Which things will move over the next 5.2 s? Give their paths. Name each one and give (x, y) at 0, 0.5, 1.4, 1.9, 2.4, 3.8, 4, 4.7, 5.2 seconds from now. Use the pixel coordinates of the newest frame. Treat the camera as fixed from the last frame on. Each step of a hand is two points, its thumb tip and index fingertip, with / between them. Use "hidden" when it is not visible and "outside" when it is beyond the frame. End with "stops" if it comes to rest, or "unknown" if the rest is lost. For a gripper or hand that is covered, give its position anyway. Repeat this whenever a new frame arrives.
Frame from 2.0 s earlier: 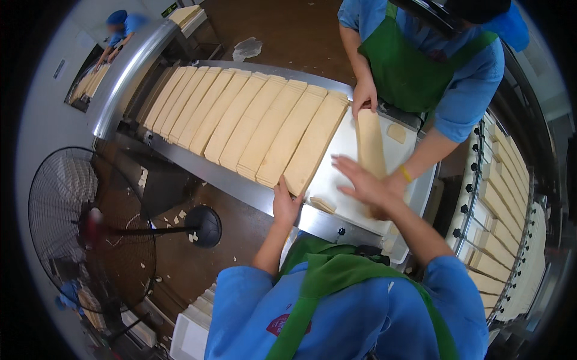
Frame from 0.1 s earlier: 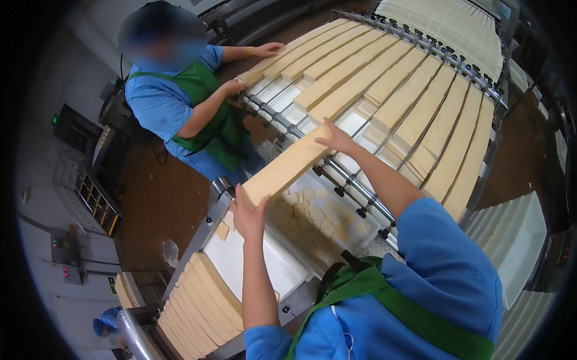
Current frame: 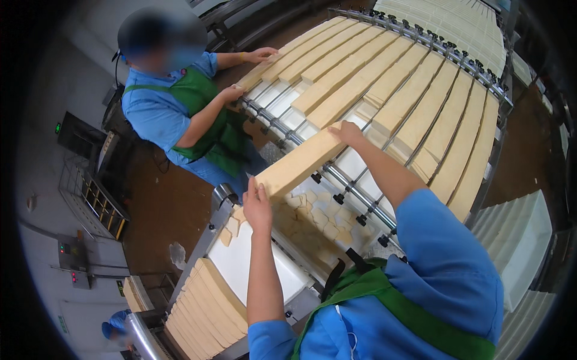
long stack of dough sheets: (298, 164) (327, 142) (356, 119) (349, 121) (349, 121) (349, 121) (349, 121) hidden hidden
long stack of dough sheets: (212, 300) (212, 300) (212, 300) (212, 300) (212, 300) (246, 274) (260, 274) (298, 210) (345, 166)
left hand: (265, 188)/(251, 177) (291, 173)/(280, 158) (299, 238)/(278, 227) (304, 280)/(288, 273) (283, 309)/(278, 306) (274, 308)/(253, 308) (274, 308)/(250, 302) (279, 250)/(250, 235) (308, 209)/(295, 190)
right hand: (325, 130)/(340, 122) (342, 121)/(361, 109) (354, 155)/(361, 136) (373, 139)/(380, 121) (360, 151)/(361, 130) (239, 243)/(232, 229) (266, 249)/(261, 225) (335, 190)/(330, 155) (332, 173)/(343, 151)

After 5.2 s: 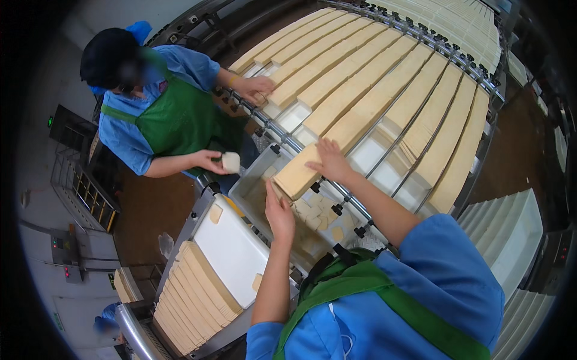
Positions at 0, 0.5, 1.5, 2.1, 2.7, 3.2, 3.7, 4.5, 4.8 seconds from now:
long stack of dough sheets: (322, 155) (347, 129) stops
long stack of dough sheets: (197, 286) (197, 286) (197, 286) (197, 286) (218, 272) (225, 268) (253, 260) (336, 180) (361, 157)
short stack of dough sheets: hidden (369, 199) (409, 147) (367, 190) (367, 190) hidden hidden hidden hidden
left hand: (283, 198)/(270, 179) (343, 224)/(331, 197) (334, 203)/(314, 187) (250, 303)/(235, 313) (251, 302)/(234, 307) (254, 301)/(233, 300) (251, 291)/(227, 279) (302, 220)/(286, 203) (325, 200)/(308, 183)
right hand: (309, 162)/(322, 140) (371, 175)/(381, 174) (385, 152)/(391, 131) (323, 190)/(312, 181) (210, 244)/(198, 234) (216, 233)/(211, 224) (281, 250)/(268, 218) (365, 139)/(381, 134) (383, 127)/(397, 117)

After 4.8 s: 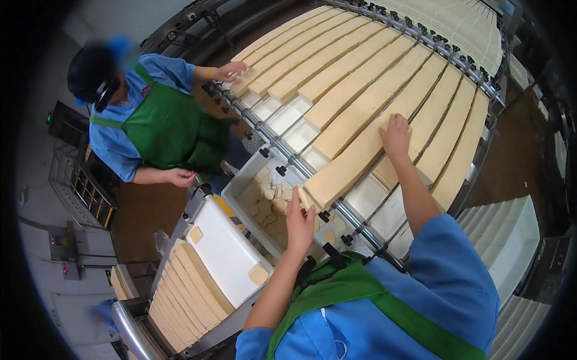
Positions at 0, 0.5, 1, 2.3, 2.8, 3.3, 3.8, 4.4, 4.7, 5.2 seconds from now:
long stack of dough sheets: (350, 164) (352, 152) (350, 121) (361, 153) (361, 153) (361, 153) (361, 153) hidden hidden hidden
long stack of dough sheets: (191, 286) (191, 286) (191, 286) (203, 274) (205, 272) (228, 275) (293, 277) (403, 237) (401, 238) (416, 190)
left hand: (312, 207)/(296, 188) (320, 205)/(303, 186) (297, 230)/(272, 221) (239, 299)/(225, 303) (243, 300)/(226, 301) (244, 295)/(220, 286) (280, 293)/(256, 272) (358, 261)/(345, 236) (361, 259)/(348, 234) (311, 259)/(283, 248)
right hand: (377, 131)/(392, 121) (324, 196)/(335, 166) (324, 155)/(327, 131) (210, 263)/(193, 254) (198, 244)/(190, 233) (258, 257)/(245, 229) (342, 250)/(342, 209) (380, 222)/(398, 196) (367, 251)/(381, 220) (374, 187)/(381, 168)

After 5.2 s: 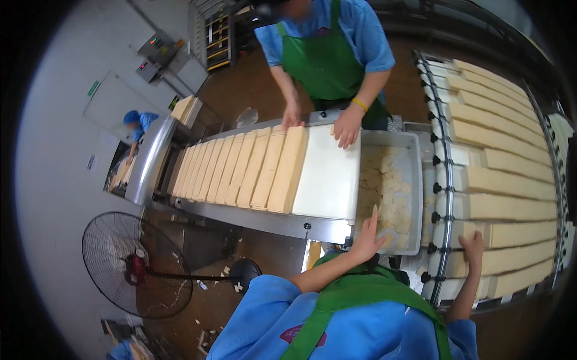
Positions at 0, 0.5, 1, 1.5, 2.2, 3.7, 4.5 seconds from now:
long stack of dough sheets: (268, 168) (268, 168) (268, 168) (284, 169) (292, 171) (422, 293) (461, 297)
left hand: (385, 237)/(377, 209) (363, 240)/(350, 217) (346, 236)/(344, 224) (281, 214)/(261, 211) (287, 216)/(270, 208) (369, 288)/(384, 264) (411, 299)/(426, 272)
right hand: (462, 237)/(475, 231) (478, 239)/(496, 229) (475, 224)/(490, 212) (355, 197)/(356, 183) (296, 137)/(295, 125) (463, 289)/(475, 288) (417, 304)/(447, 292)

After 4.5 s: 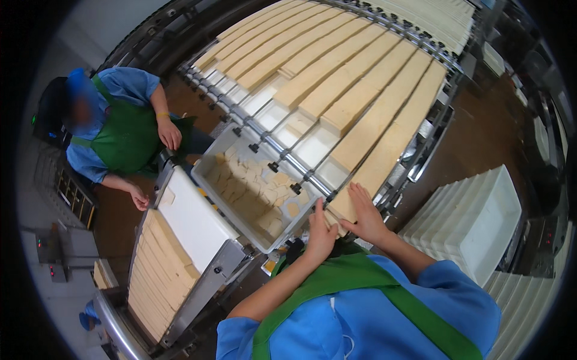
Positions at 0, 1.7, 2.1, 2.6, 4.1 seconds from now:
long stack of dough sheets: (370, 175) (384, 129) stops
long stack of dough sheets: (165, 255) (165, 255) (168, 255) (170, 252) (199, 199)
left hand: (333, 224)/(317, 198) (197, 286)/(197, 293) (197, 290)/(191, 293) (200, 275)/(188, 282) (196, 234)/(174, 225)
right hand: (341, 221)/(351, 188) (293, 160)/(283, 148) (295, 162)/(288, 152) (204, 229)/(190, 224) (214, 189)/(204, 160)

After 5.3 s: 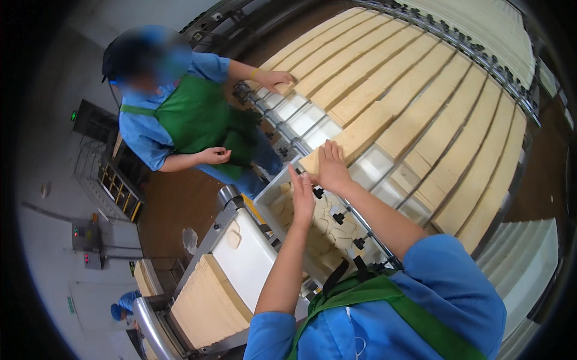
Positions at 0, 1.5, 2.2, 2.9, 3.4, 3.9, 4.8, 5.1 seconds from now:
long stack of dough sheets: (347, 139) (371, 118) hidden hidden hidden hidden hidden hidden
long stack of dough sheets: (215, 297) (215, 297) (215, 297) (240, 274) (258, 267) (276, 266) (347, 217) (360, 203)
left hand: (305, 174)/(290, 165) (277, 316)/(275, 313) (252, 324)/(246, 325) (260, 308)/(244, 310) (270, 311)/(249, 303) (260, 302)/(239, 290) (314, 266)/(290, 246) (330, 256)/(308, 234)
right hand: (309, 172)/(327, 146) (358, 170)/(353, 148) (337, 223)/(328, 220) (220, 266)/(206, 258) (237, 246)/(232, 233) (290, 268)/(277, 240) (379, 172)/(402, 166) (387, 172)/(406, 159)

